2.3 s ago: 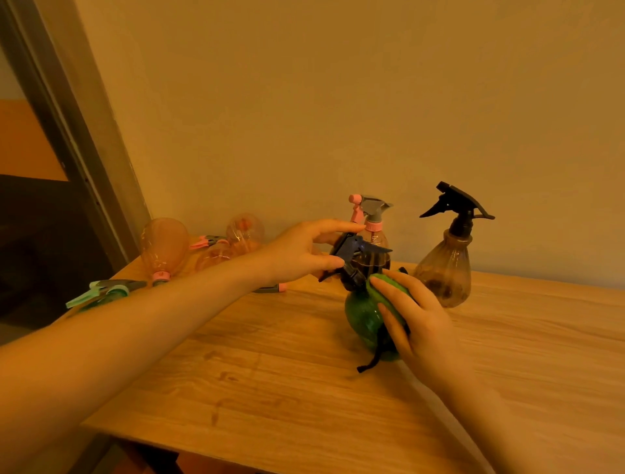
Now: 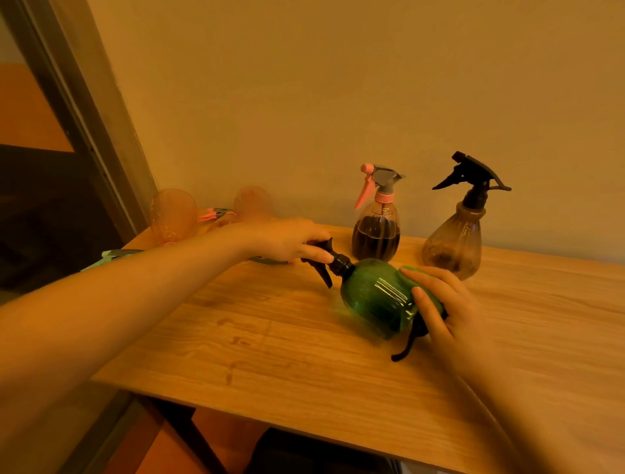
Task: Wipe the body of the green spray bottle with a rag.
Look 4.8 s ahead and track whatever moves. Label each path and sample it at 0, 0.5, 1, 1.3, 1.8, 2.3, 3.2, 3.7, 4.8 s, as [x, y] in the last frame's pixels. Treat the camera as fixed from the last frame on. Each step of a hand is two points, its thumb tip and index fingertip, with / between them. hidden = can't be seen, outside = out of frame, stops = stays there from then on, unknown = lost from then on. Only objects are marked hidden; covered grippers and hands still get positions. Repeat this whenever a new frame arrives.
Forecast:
dark green spray bottle with black trigger: hidden hidden [371, 278] [371, 280] [370, 282] [364, 264] [344, 259] [342, 268] [386, 264]
green rag with black trim: [420, 313] [380, 286] [423, 301] [425, 301] [426, 306] [425, 269] [384, 266] [392, 268] [464, 316]
right hand: [418, 287]/[401, 266] [368, 285]/[360, 264] [422, 277]/[420, 255] [425, 280]/[419, 258] [427, 279]/[417, 259] [420, 241]/[414, 219] [374, 257]/[366, 224] [391, 261]/[383, 230] [460, 298]/[466, 281]

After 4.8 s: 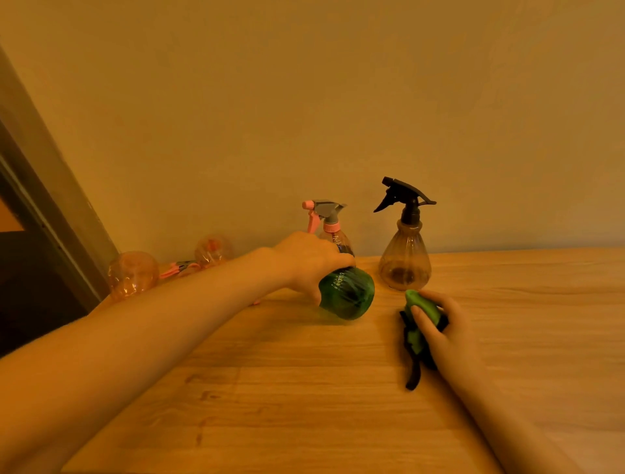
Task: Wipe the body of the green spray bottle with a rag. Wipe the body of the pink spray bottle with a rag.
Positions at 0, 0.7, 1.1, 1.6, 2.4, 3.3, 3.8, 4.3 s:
dark green spray bottle with black trigger: [345, 288] [357, 291] [357, 287] [367, 274] [365, 267] stops
green rag with black trim: [419, 325] [419, 327] [417, 328] [416, 327] [413, 332] [348, 336] [350, 339] [353, 338]
clear pink spray bottle: [184, 271] [184, 271] [184, 271] [184, 271] [184, 271] [179, 293] stops
left hand: [325, 300]/[354, 263] [359, 264]/[376, 239] [369, 247]/[376, 239] [386, 241]/[389, 232] [382, 213]/[383, 208] [202, 295]/[202, 261] [215, 281]/[179, 261] [207, 280]/[164, 263]
right hand: [412, 309]/[415, 291] [409, 316]/[416, 293] [407, 319]/[408, 293] [406, 321]/[405, 296] [403, 325]/[399, 307] [339, 340]/[330, 326] [340, 342]/[332, 328] [342, 344]/[333, 329]

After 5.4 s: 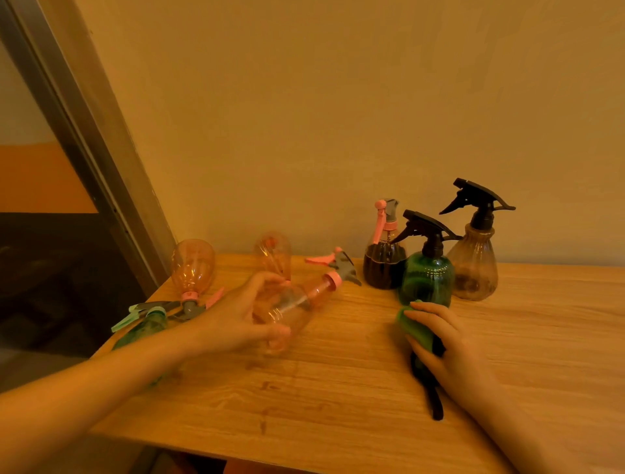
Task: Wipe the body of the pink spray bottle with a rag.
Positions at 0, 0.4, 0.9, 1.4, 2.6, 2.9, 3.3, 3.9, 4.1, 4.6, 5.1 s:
green rag with black trim: [420, 341] [423, 339] [425, 332] [415, 350] [413, 341] [436, 362] [383, 350] [411, 372] [436, 385] [424, 352] [424, 359]
clear pink spray bottle: [295, 305] [320, 339] [334, 345] [336, 350] [344, 342] [345, 343] [338, 342] [343, 342] [343, 341] [328, 336] [327, 339]
left hand: [299, 335]/[291, 279] [306, 371]/[314, 311] [317, 378]/[332, 313] [320, 374]/[337, 317] [324, 362]/[347, 317] [322, 363]/[347, 318] [322, 363]/[345, 319] [320, 361]/[344, 317] [319, 362]/[345, 318] [307, 345]/[328, 296] [309, 365]/[336, 316]
right hand: [407, 342]/[401, 313] [411, 332]/[411, 304] [414, 330]/[411, 300] [400, 352]/[390, 329] [403, 342]/[388, 316] [431, 367]/[411, 336] [375, 353]/[361, 327] [408, 385]/[388, 363] [431, 391]/[411, 373] [410, 356]/[404, 328] [418, 357]/[401, 334]

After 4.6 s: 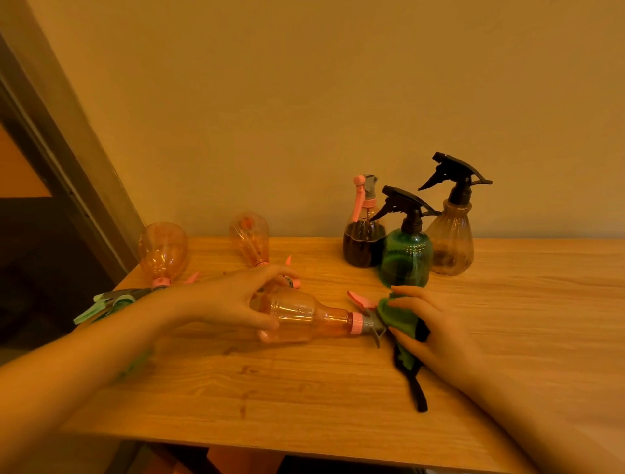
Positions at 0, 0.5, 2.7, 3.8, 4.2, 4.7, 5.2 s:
green rag with black trim: [403, 328] [404, 335] [410, 322] [397, 322] [382, 332] [425, 329] [431, 324]
clear pink spray bottle: [307, 318] [307, 320] [317, 300] [315, 299] [316, 299] [318, 303] [336, 304]
left hand: [286, 328]/[307, 277] [289, 347]/[316, 296] [304, 300]/[307, 270] [300, 300]/[306, 272] [300, 299]/[308, 272] [309, 301]/[314, 270] [349, 315]/[360, 271]
right hand: [390, 332]/[384, 305] [397, 334]/[381, 312] [405, 320]/[394, 292] [390, 332]/[374, 306] [377, 356]/[358, 336] [421, 341]/[404, 327] [426, 333]/[409, 318]

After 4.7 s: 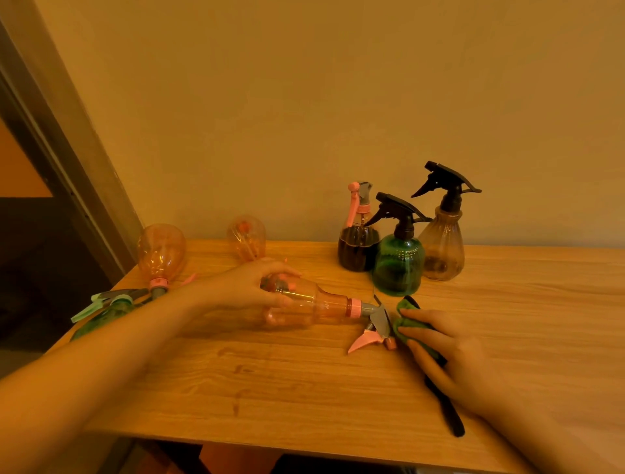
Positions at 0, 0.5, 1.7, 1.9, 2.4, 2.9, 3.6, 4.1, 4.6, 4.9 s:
green rag with black trim: [414, 330] [420, 326] [420, 331] [420, 331] [420, 332] [419, 331] [419, 330] [419, 331] [397, 312] [337, 282]
clear pink spray bottle: [311, 304] [328, 306] [307, 290] [302, 292] [294, 298] [291, 298] [313, 296] [322, 295] [336, 296] [325, 296]
left hand: [302, 302]/[308, 273] [342, 317]/[354, 275] [325, 285]/[308, 244] [322, 284]/[309, 246] [311, 297]/[286, 244] [270, 239]/[275, 189] [318, 259]/[325, 204] [276, 282]/[300, 245] [278, 289]/[303, 243] [283, 288]/[309, 240]
right hand: [410, 342]/[394, 329] [415, 335]/[400, 321] [411, 342]/[405, 312] [410, 342]/[405, 313] [410, 344]/[404, 314] [410, 342]/[403, 314] [409, 344]/[402, 316] [411, 341]/[403, 315] [381, 315]/[379, 284] [321, 284]/[320, 259]

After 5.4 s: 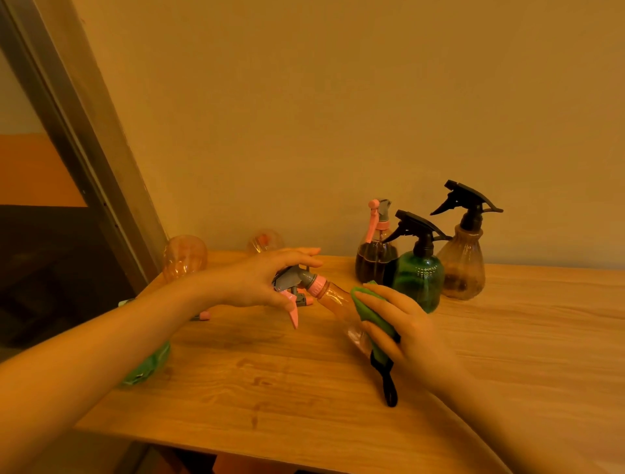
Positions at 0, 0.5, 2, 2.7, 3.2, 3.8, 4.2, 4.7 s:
green rag with black trim: [376, 324] [391, 332] [371, 318] [397, 337] [374, 327] [372, 337] [373, 342] [376, 343]
clear pink spray bottle: [346, 312] [355, 313] [351, 314] [360, 322] [350, 314] [349, 319] [344, 323] [346, 324]
left hand: [298, 308]/[323, 262] [301, 302]/[333, 260] [311, 287]/[346, 248] [310, 281]/[326, 268] [312, 275]/[309, 260] [347, 261]/[327, 256] [326, 284]/[320, 268] [321, 310]/[333, 255]
right hand: [365, 323]/[354, 290] [379, 312]/[366, 287] [355, 304]/[346, 275] [386, 317]/[372, 292] [360, 311]/[350, 280] [354, 328]/[352, 285] [357, 336]/[351, 296] [362, 322]/[349, 294]

